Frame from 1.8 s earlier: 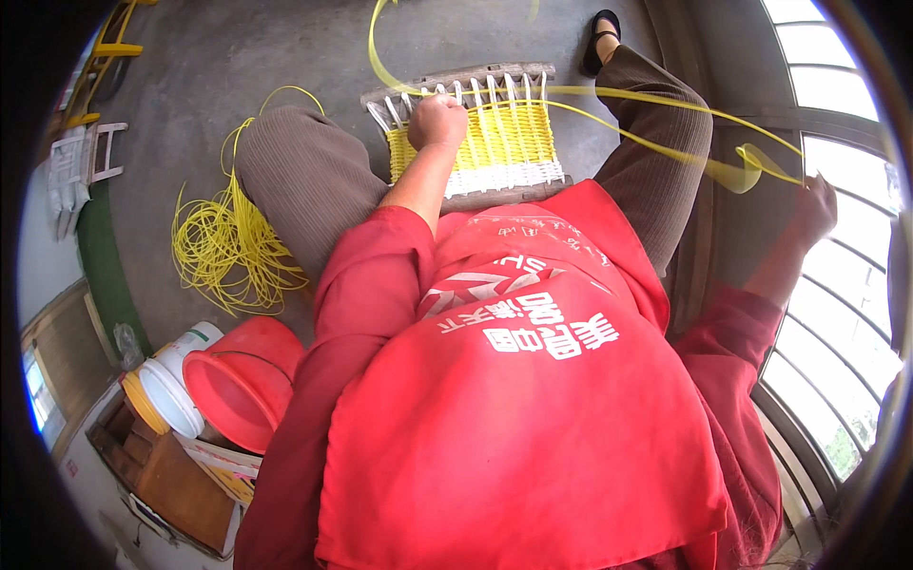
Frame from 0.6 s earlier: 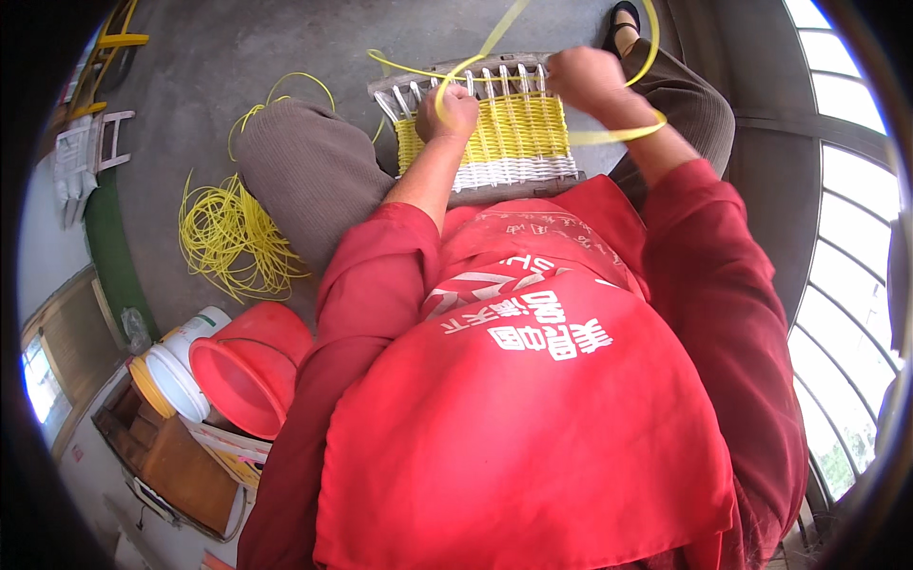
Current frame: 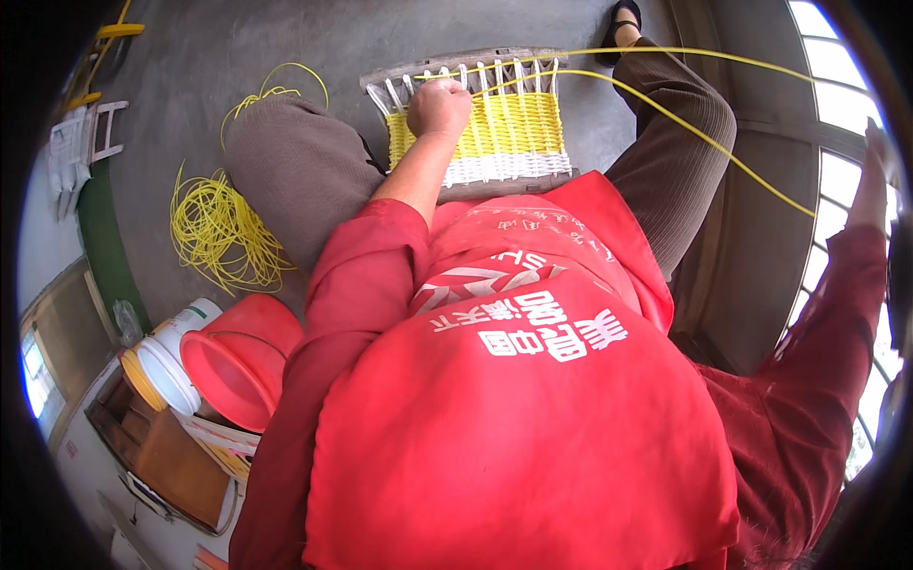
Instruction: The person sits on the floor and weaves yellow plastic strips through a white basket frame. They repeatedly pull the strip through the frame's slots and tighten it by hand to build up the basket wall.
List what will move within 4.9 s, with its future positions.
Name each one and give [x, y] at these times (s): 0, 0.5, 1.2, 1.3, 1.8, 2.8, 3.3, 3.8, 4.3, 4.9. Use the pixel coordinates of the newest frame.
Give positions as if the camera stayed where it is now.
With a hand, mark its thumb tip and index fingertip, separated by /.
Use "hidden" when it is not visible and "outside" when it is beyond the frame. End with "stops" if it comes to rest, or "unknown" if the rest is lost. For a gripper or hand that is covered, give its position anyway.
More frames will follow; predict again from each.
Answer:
yellow plastic weaving strip: [671, 115] [671, 145] [603, 82] [605, 78] [554, 47] [443, 26] [444, 33] [453, 37] [458, 42] [466, 53]
left hand: [458, 94]/[462, 92] [461, 95]/[460, 89] [421, 130]/[420, 102] [422, 131]/[421, 105] [429, 104]/[431, 83] [484, 82]/[485, 80] [488, 85]/[488, 81] [494, 85]/[497, 79] stops
right hand: [859, 141]/[860, 146] [831, 120]/[836, 107] [492, 117]/[479, 97] [490, 116]/[479, 99] [518, 112]/[520, 101] [497, 83]/[501, 82] [498, 87]/[500, 88] [505, 96]/[500, 90] [511, 88]/[503, 79] [507, 96]/[506, 97]

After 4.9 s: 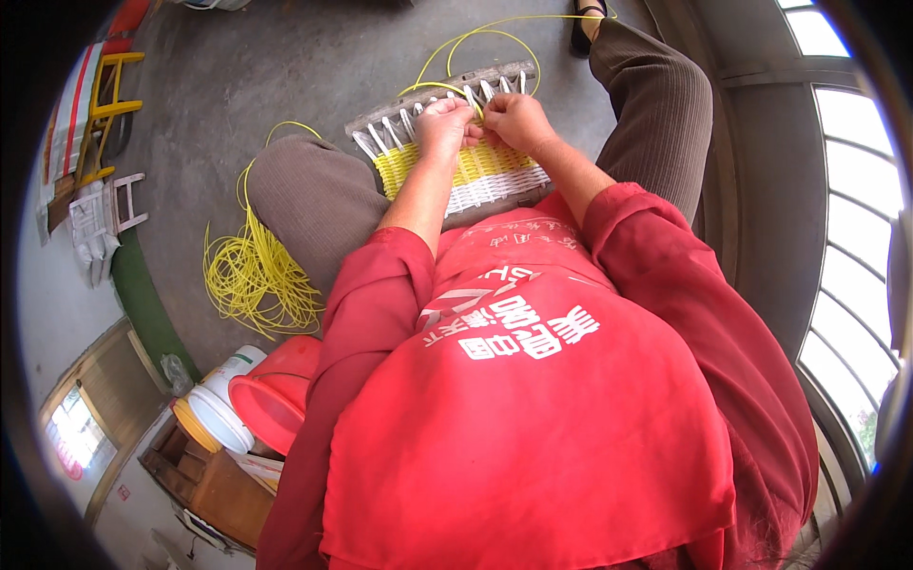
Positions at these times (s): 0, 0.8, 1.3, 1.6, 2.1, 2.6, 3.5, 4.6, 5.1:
yellow plastic weaving strip: [435, 84] [436, 85] [439, 89] [430, 83] [437, 81] [499, 197] [538, 273] [634, 324] [317, 165]
left hand: [470, 108]/[470, 106] [481, 105]/[482, 117] [489, 126]/[491, 122] [481, 101]/[483, 113] [531, 157]/[523, 160] [504, 128]/[505, 141] [520, 132]/[517, 146] [592, 351]/[605, 310] [295, 104]/[305, 108]
right hand: [484, 116]/[484, 117] [484, 123]/[483, 125] [492, 107]/[495, 110] [480, 135]/[480, 132] [499, 108]/[501, 114] [519, 154]/[516, 174] [612, 373]/[587, 358] unknown

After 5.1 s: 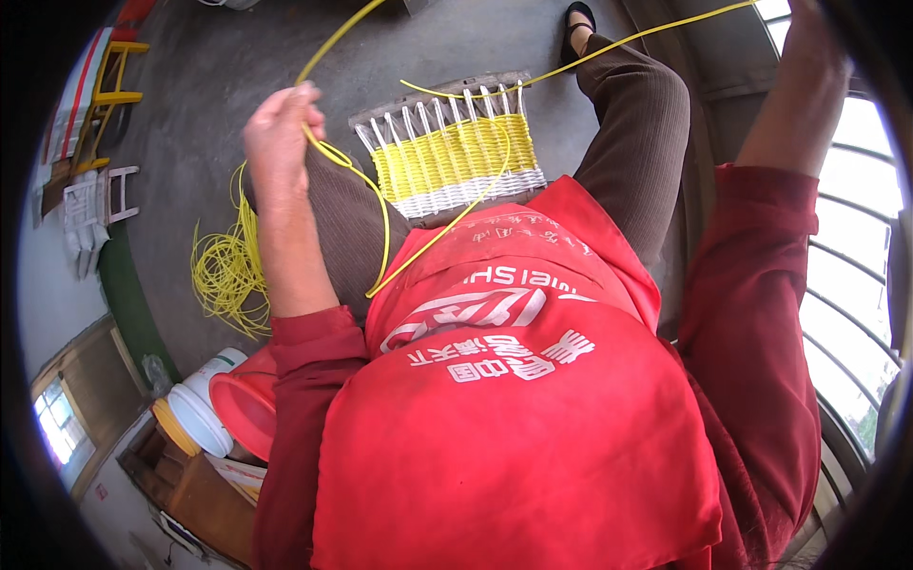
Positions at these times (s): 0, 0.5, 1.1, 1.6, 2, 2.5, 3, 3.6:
yellow plastic weaving strip: [321, 145] [240, 152] [378, 170] [423, 56] [440, 72] [455, 104] [434, 104] [423, 98]
left hand: [308, 86]/[316, 91] [214, 105]/[216, 107] [227, 93]/[205, 61] [439, 63]/[445, 58] [441, 32]/[446, 24] [445, 120]/[446, 122] [467, 127]/[460, 124] [467, 114]/[468, 118]

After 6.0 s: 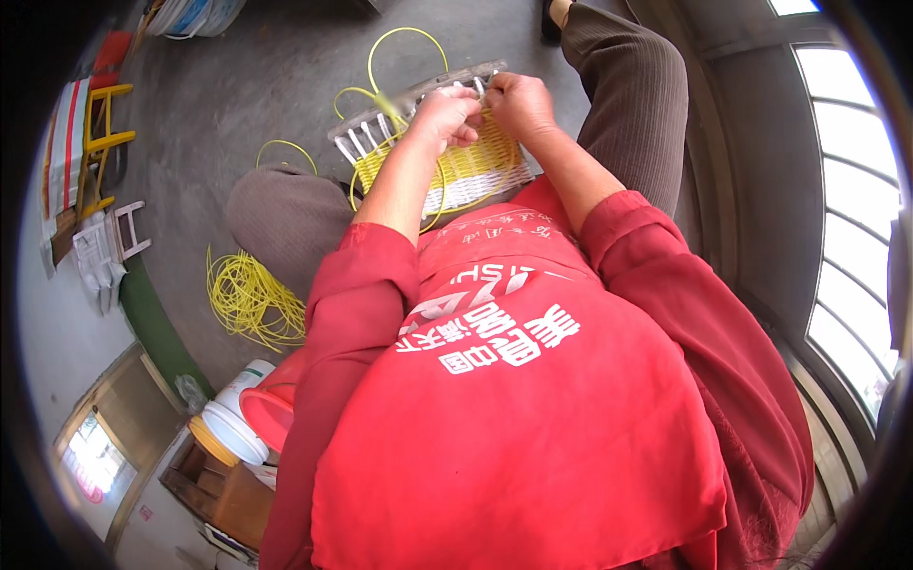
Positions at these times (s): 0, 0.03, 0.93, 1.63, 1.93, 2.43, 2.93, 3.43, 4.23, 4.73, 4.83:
yellow plastic weaving strip: [392, 110] [391, 106] [569, 105] [533, 96] [504, 104] [517, 110] [608, 131] [523, 99] [603, 117] [543, 96] [510, 96]
left hand: [472, 101]/[474, 95] [473, 102]/[473, 93] [378, 98]/[372, 88] [490, 126]/[473, 105] [479, 117]/[474, 112] [465, 99]/[461, 95] [454, 104]/[448, 84] [421, 101]/[419, 89] [337, 124]/[349, 130] [418, 162]/[397, 169] [413, 171]/[399, 173]
right hand: [490, 91]/[491, 90] [494, 89]/[496, 89] [760, 175]/[756, 177] [572, 87]/[576, 54] [523, 116]/[528, 111] [548, 120]/[550, 121] [751, 256]/[754, 259] [535, 110]/[529, 79] [736, 212]/[734, 213] [569, 84]/[565, 66] [534, 101]/[537, 94]

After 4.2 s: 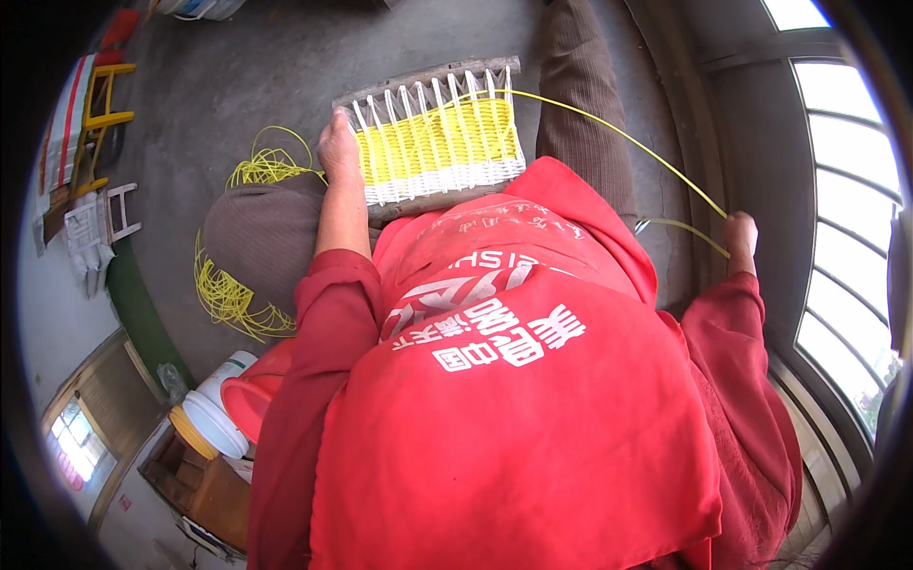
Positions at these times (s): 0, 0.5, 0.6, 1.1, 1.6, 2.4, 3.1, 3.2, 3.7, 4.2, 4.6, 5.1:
yellow plastic weaving strip: [599, 121] [543, 94] [511, 92] [496, 97] [557, 119] [564, 105] [532, 111] [547, 107] [576, 122] [449, 55] stops
left hand: [337, 112]/[349, 120] [416, 153]/[394, 160] [411, 162]/[397, 163] [376, 61]/[376, 58] [438, 80]/[442, 69] [467, 108]/[465, 96] [462, 107]/[463, 103] [462, 113]/[460, 98] [457, 134]/[460, 98] [451, 138]/[443, 94] [432, 144]/[425, 103] [431, 139]/[429, 107]
right hand: [727, 217]/[725, 219] [569, 82]/[566, 66] [535, 99]/[537, 92] [553, 116]/[553, 117] [668, 183]/[670, 192] [637, 108]/[640, 81] [566, 116]/[566, 116] [570, 104]/[568, 93] [615, 94]/[608, 76] [485, 125]/[470, 105] stops

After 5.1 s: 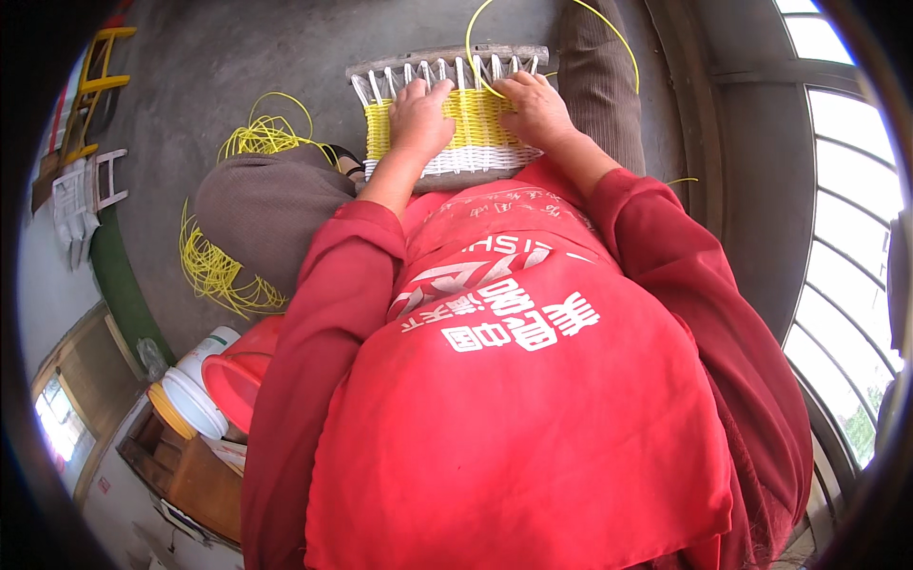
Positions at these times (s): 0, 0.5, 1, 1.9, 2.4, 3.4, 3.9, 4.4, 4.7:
yellow plastic weaving strip: [469, 36] [471, 38] [586, 67] [589, 82] [572, 75] [544, 38] [555, 45] [563, 54] [567, 50]
left hand: [446, 116]/[448, 84] [385, 118]/[384, 95] [389, 111]/[386, 89] [501, 83]/[503, 77] [520, 79]/[518, 80] [508, 79]/[516, 76] [513, 75]/[512, 79] [505, 94]/[505, 96] [513, 75]/[512, 71]
right hand: [507, 108]/[496, 91] [524, 101]/[521, 84] [538, 88]/[531, 91] [533, 83]/[528, 86] [525, 81]/[522, 88] [520, 87]/[513, 89] [512, 87]/[507, 87] stops

